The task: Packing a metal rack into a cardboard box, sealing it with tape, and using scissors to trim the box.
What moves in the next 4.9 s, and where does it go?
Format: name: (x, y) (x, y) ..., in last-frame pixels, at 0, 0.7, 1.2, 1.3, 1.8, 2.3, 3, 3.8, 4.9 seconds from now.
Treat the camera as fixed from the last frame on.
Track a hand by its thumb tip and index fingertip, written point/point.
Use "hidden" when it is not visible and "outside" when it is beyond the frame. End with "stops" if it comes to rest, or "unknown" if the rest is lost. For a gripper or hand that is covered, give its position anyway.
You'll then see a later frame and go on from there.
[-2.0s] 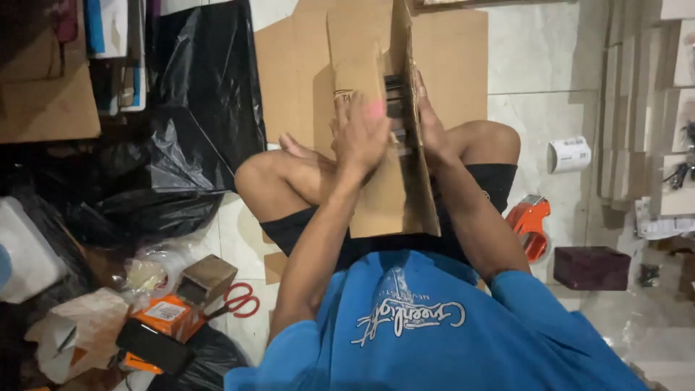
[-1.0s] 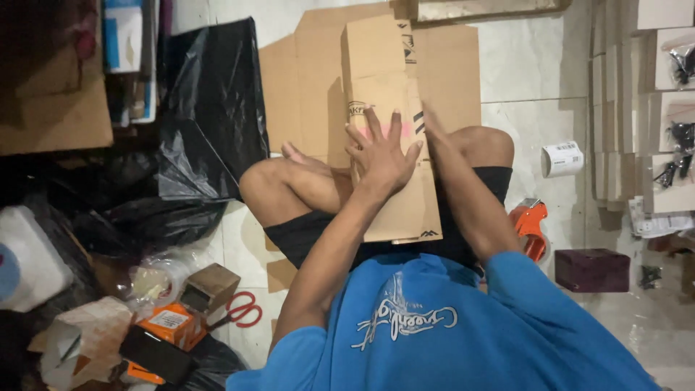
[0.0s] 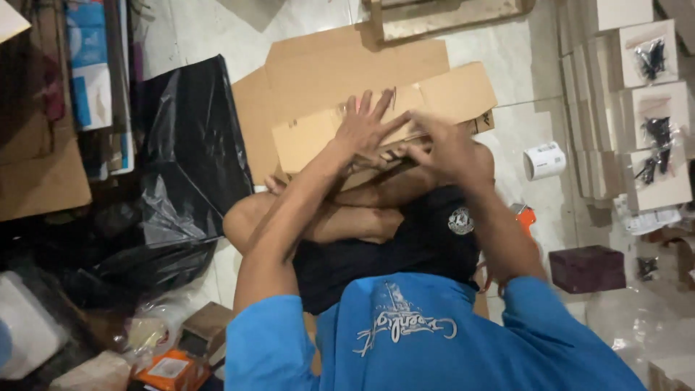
orange tape dispenser: (523, 219) (523, 219) (523, 219) (523, 219) (523, 219) (533, 203) (393, 117) (391, 124) (403, 147)
left hand: (390, 168)/(413, 111) (357, 167)/(354, 118) (361, 174)/(362, 124) (369, 174)/(369, 121) (367, 174)/(386, 138) (371, 167)/(388, 142) (370, 65)/(383, 90) (370, 87)/(368, 79) (390, 165)/(371, 123)
right hand: (406, 147)/(408, 112) (419, 154)/(399, 99) (382, 146)/(374, 105) (383, 137)/(374, 104) (469, 180)/(482, 167) (513, 207)/(528, 218) (384, 144)/(395, 137) (387, 140)/(396, 155) (396, 163)/(406, 174)

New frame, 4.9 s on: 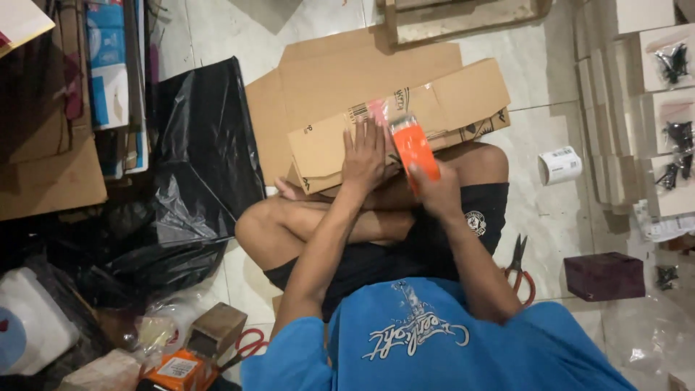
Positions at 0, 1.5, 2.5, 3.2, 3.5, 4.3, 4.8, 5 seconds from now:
brown cardboard box: (400, 123) (377, 69) (367, 88) (360, 51) (360, 55) (385, 100) (360, 80) (362, 82)
orange tape dispenser: (415, 150) (417, 173) (389, 134) (371, 107) (368, 108) (384, 137) (383, 150) (385, 166)
left hand: (400, 168)/(382, 125) (377, 118)/(361, 43) (369, 134)/(355, 81) (340, 61)/(336, 38) (336, 80)/(343, 39) (348, 104)/(345, 64) (368, 126)/(339, 70) (352, 134)/(341, 68)
right hand: (407, 165)/(416, 176) (412, 187)/(417, 207) (384, 141)/(390, 153) (365, 120)/(372, 133) (360, 125)/(365, 138) (376, 157)/(388, 162) (382, 166)/(390, 178) (377, 176)/(385, 186)

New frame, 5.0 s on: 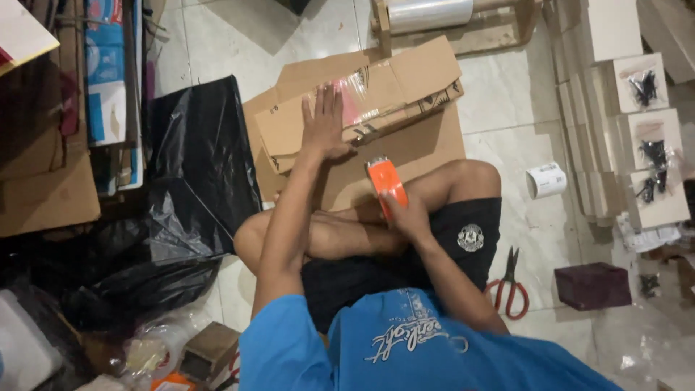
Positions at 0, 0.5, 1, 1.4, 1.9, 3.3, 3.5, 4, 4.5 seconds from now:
brown cardboard box: (361, 104) (356, 105) (359, 100) (367, 100) (358, 105) (381, 187) (374, 186) (419, 226) (417, 237)
orange tape dispenser: (387, 185) (379, 161) (510, 110) (509, 135) stops
red-handled scissors: (508, 286) (508, 286) (508, 286) (508, 286) (531, 277) (472, 187) (465, 222) (618, 283) (614, 288)
left hand: (351, 154)/(339, 92) (375, 138)/(335, 87) (371, 143)/(350, 93) (429, 128)/(415, 73) (469, 68)/(450, 70) (404, 152)/(369, 98) (404, 147)/(380, 120) (431, 189)/(438, 180) (433, 189)/(424, 186)
right hand: (379, 195)/(386, 203) (365, 177)/(386, 175) (492, 131)/(509, 123) (519, 205)/(528, 208) (507, 293)/(521, 292) (441, 161)/(456, 153) (439, 189)/(470, 182) (544, 238)/(565, 178) (530, 217)/(603, 214)

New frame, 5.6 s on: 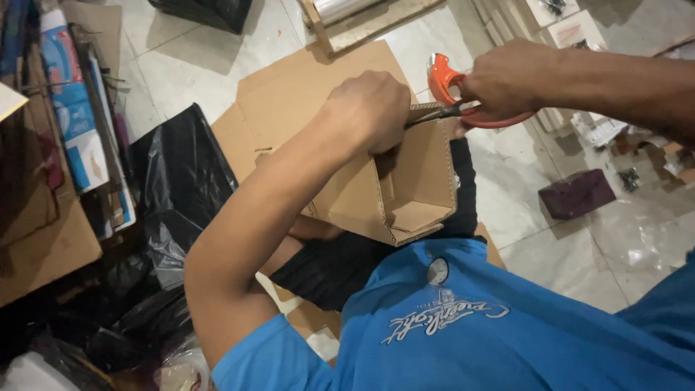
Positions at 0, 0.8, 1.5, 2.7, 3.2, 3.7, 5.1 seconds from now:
brown cardboard box: (380, 176) (287, 102) (339, 106) (351, 113) (338, 94) (287, 74) (348, 109)
red-handled scissors: (462, 111) (335, 49) (401, 3) hidden hidden (349, 21) hidden
left hand: (382, 129)/(381, 124) (258, 125)/(200, 42) (289, 102)/(292, 106) (321, 87)/(304, 80) (284, 80)/(285, 78) (272, 91)/(195, 17) (327, 78)/(316, 68)
right hand: (454, 123)/(489, 99) (320, 64)/(335, 42) (412, 15)/outside unknown

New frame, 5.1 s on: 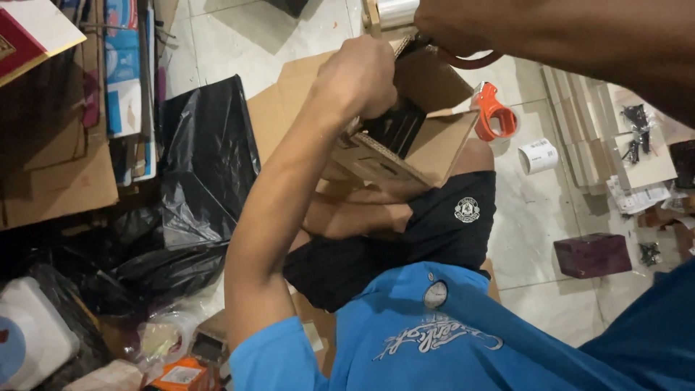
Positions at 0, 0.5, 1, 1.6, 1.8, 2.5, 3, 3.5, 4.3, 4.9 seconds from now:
brown cardboard box: (396, 125) (394, 124) (405, 139) (343, 113) (329, 101) (314, 65) (312, 80) (312, 84) (317, 76) (335, 71)
red-handled scissors: hidden hidden (476, 79) (516, 220) (501, 249) hidden hidden hidden (459, 229) (459, 229)
left hand: (384, 90)/(375, 76) (364, 76)/(363, 75) (382, 88)/(365, 91) (314, 63)/(300, 57) (321, 43)/(311, 40) (367, 131)/(365, 103) (361, 95)/(345, 56) (297, 126)/(244, 113) (293, 109)/(284, 96) (326, 127)/(322, 84)

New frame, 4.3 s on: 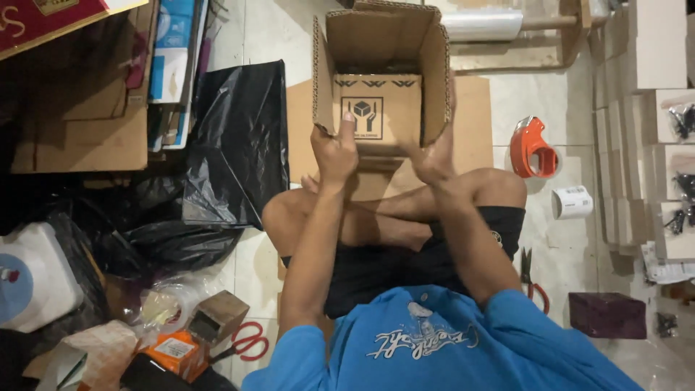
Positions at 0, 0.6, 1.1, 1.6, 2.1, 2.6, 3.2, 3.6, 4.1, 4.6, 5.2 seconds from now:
brown cardboard box: (380, 89) (400, 88) (388, 94) (378, 93) (378, 94) (380, 101) (373, 118) (367, 114) (380, 108) (379, 100) (376, 98)
left hand: (348, 117)/(341, 102) (380, 143)/(386, 99) (370, 127)/(386, 96) (371, 127)/(376, 91) (371, 104)/(370, 76) (381, 93)/(375, 89) (347, 91)/(342, 86) (354, 95)/(340, 100) (392, 51)/(376, 84) (369, 161)/(369, 66) (371, 149)/(374, 80)
right hand: (413, 138)/(436, 89) (419, 107)/(437, 87) (406, 141)/(458, 75) (374, 140)/(379, 93) (380, 122)/(375, 82) (400, 71)/(398, 34) (385, 78)/(380, 70) (358, 149)/(368, 66) (371, 180)/(408, 87) (386, 169)/(416, 37) (383, 153)/(393, 72)

